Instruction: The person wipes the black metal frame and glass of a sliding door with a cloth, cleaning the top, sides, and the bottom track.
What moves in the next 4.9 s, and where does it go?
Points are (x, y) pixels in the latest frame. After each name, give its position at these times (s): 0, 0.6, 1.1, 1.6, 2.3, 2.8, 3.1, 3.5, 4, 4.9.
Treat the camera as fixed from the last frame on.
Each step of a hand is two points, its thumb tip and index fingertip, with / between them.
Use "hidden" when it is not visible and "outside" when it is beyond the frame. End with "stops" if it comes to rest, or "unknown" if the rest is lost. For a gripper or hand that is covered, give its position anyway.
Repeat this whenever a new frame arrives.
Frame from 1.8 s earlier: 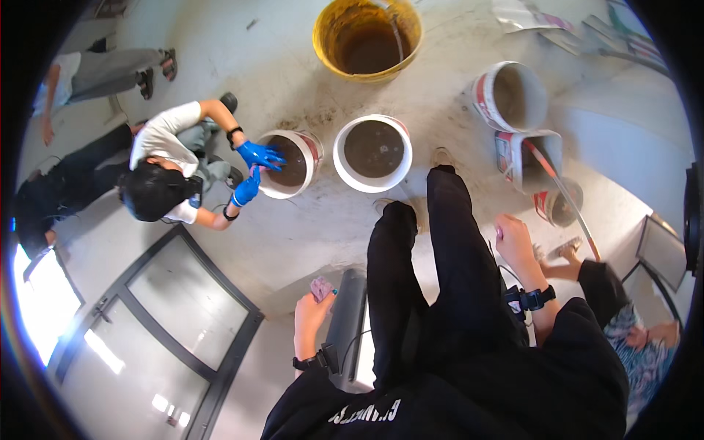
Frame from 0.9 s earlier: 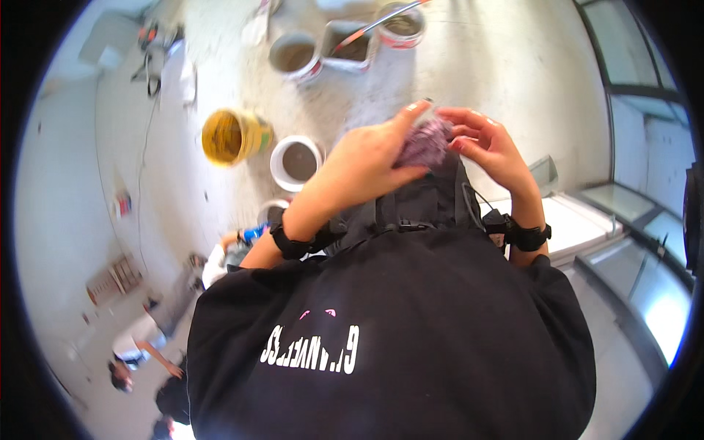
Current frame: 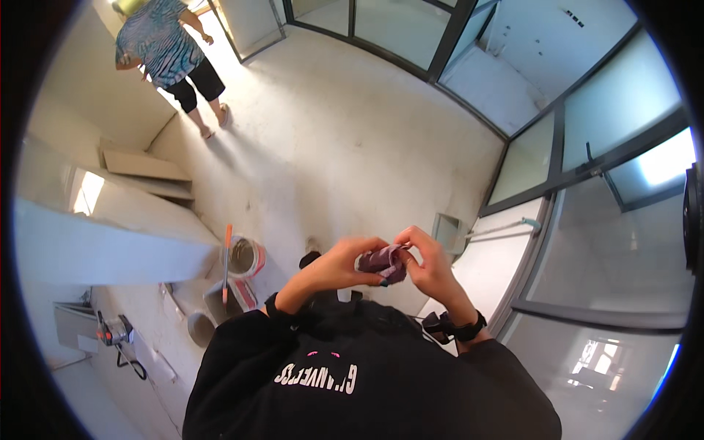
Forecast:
purple cleaning cloth: (384, 263) (394, 72) (326, 8) outside outside outside (310, 8) (329, 27) (344, 44) (335, 42)
left hand: (379, 280)/(387, 255) (383, 64)/(389, 60) (316, 4)/(319, 4) outside outside outside (303, 8)/(303, 9) (323, 25)/(326, 25) (326, 43)/(331, 43) (330, 3)/(335, 1)
right hand: (398, 255)/(396, 249) (381, 85)/(394, 75) (328, 13)/(331, 12) outside outside outside (307, 6)/(311, 8) (330, 29)/(330, 30) (340, 45)/(344, 44) (337, 42)/(338, 42)

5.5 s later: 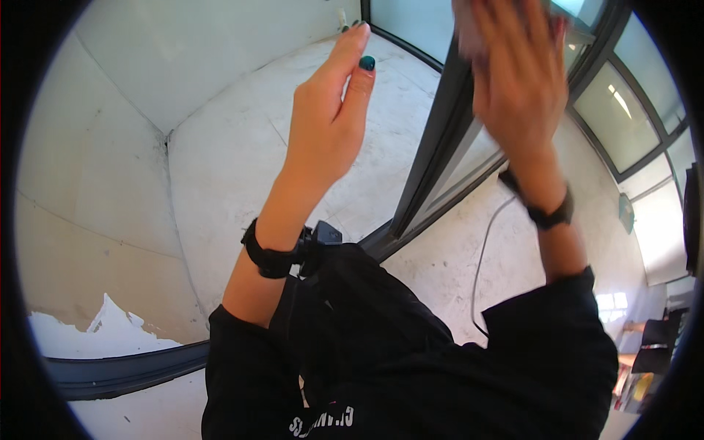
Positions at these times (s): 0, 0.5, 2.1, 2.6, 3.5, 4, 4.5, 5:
purple cleaning cloth: (473, 31) (401, 222) (427, 188) (418, 220) (416, 219) (441, 207) (406, 216) (474, 56)
black-framed sliding glass door: (484, 115) (468, 135) (504, 135) (508, 162) (513, 166) (520, 172) (507, 166) (527, 31)
left hand: (371, 75)/(369, 41) (484, 174)/(463, 129) (424, 191)/(433, 193) (414, 218)/(423, 223) (422, 220)/(427, 213) (449, 211)/(455, 206) (412, 218)/(423, 215) (444, 63)/(482, 65)
right hand: (472, 43)/(490, 5) (411, 237)/(402, 223) (553, 135)/(591, 67) (532, 101)/(565, 42) (530, 105)/(565, 52) (519, 101)/(554, 53) (543, 107)/(579, 60) (494, 109)/(498, 59)

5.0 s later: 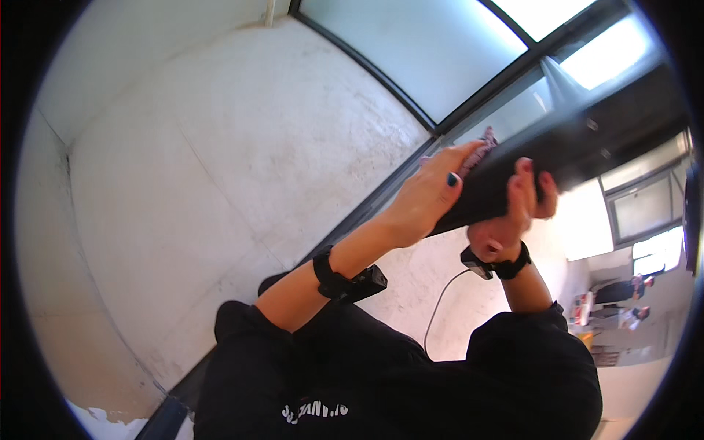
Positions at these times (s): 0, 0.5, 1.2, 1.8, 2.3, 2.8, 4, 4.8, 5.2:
purple cleaning cloth: (475, 155) (555, 91) (447, 271) (527, 183) (360, 244) (378, 264) (307, 286) (364, 252) (342, 320)
black-framed sliding glass door: (539, 137) (590, 145) (590, 145) (590, 145) (419, 184) (446, 155) (319, 270) (271, 262) (288, 283)
left hand: (454, 180)/(469, 149) (579, 75)/(562, 48) (472, 339)/(453, 263) (382, 297)/(330, 182) (383, 239)/(376, 235) (401, 220)/(386, 225) (283, 310)/(282, 326) (239, 373)/(228, 365) (331, 331)/(321, 314)
right hand: (488, 237)/(506, 176) (507, 285)/(535, 233) (459, 276)/(422, 251) (493, 174)/(504, 161) (361, 239)/(365, 222) (380, 270)/(376, 260) (313, 293)/(308, 289) (372, 251)/(376, 246) (346, 314)/(337, 303)

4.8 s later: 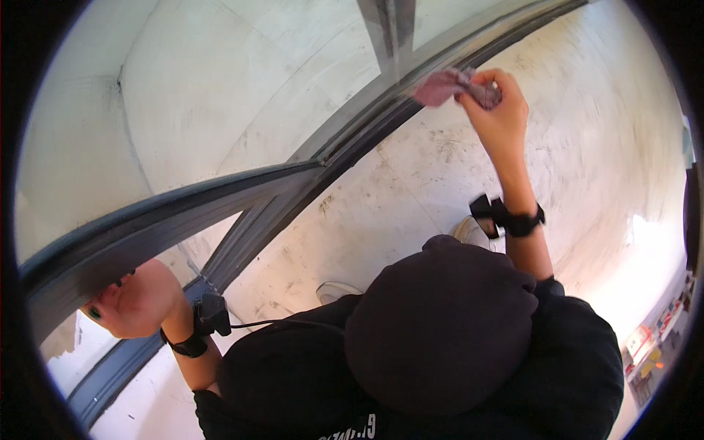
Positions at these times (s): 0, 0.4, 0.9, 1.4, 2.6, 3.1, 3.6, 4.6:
purple cleaning cloth: (453, 88) (372, 228) (349, 187) (204, 163) (407, 139) (322, 189) (353, 148) (432, 87)
black-framed sliding glass door: (231, 104) (228, 136) (228, 136) (226, 49) hidden hidden (239, 162) (214, 144)
left hand: (98, 306)/(83, 290) (350, 247)/(332, 206) (323, 243)/(339, 218) (55, 287)/(49, 243) unknown
right hand: (471, 89)/(480, 79) (379, 217)/(358, 188) (371, 184)/(347, 164) (225, 151)/(187, 178) (402, 126)/(397, 119) (313, 172)/(307, 170) (317, 129)/(292, 124) (443, 111)/(429, 99)

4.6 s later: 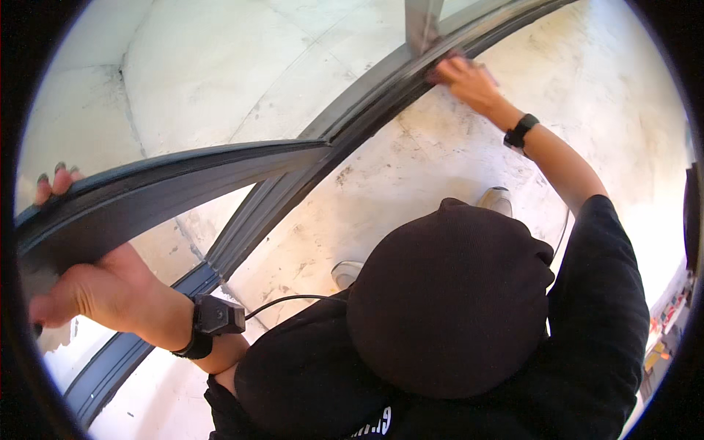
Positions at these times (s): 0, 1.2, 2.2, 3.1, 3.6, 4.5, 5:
purple cleaning cloth: (451, 66) (486, 36) (543, 10) (562, 67) (542, 12) (448, 68) (466, 84)
black-framed sliding glass door: (242, 82) (278, 46) (291, 43) (310, 40) (310, 40) (309, 38) (302, 33)
left hand: (53, 327)/(36, 180) (63, 340)/(60, 270) (91, 325)/(91, 308) (92, 326)/(92, 312) unknown
right hand: (462, 89)/(448, 77) (498, 55)/(478, 43) (546, 17)/(545, 16) (571, 55)/(563, 48) (543, 4)/(545, 6) (427, 88)/(436, 60) (465, 83)/(469, 70)

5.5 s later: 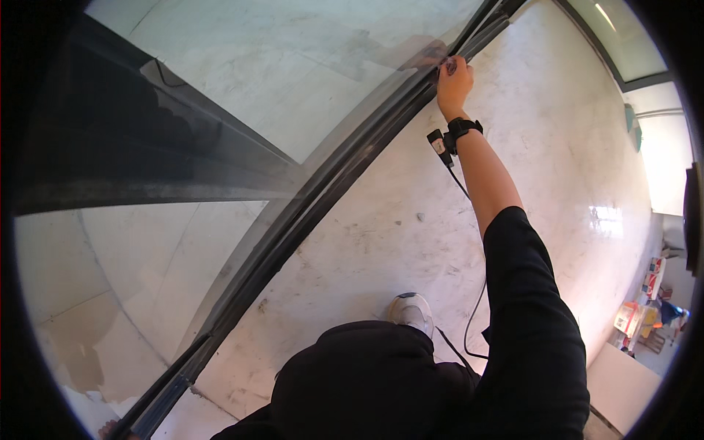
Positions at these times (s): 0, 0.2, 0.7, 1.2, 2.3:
purple cleaning cloth: (448, 67) (450, 71) (361, 161) (432, 121) (262, 277)
black-framed sliding glass door: (209, 165) (212, 168) (214, 163) (202, 151) (197, 167)
right hand: (443, 64)/(448, 59) (446, 65)/(449, 62) (358, 156)/(357, 152) (445, 109)/(443, 104) (263, 290)/(257, 283)

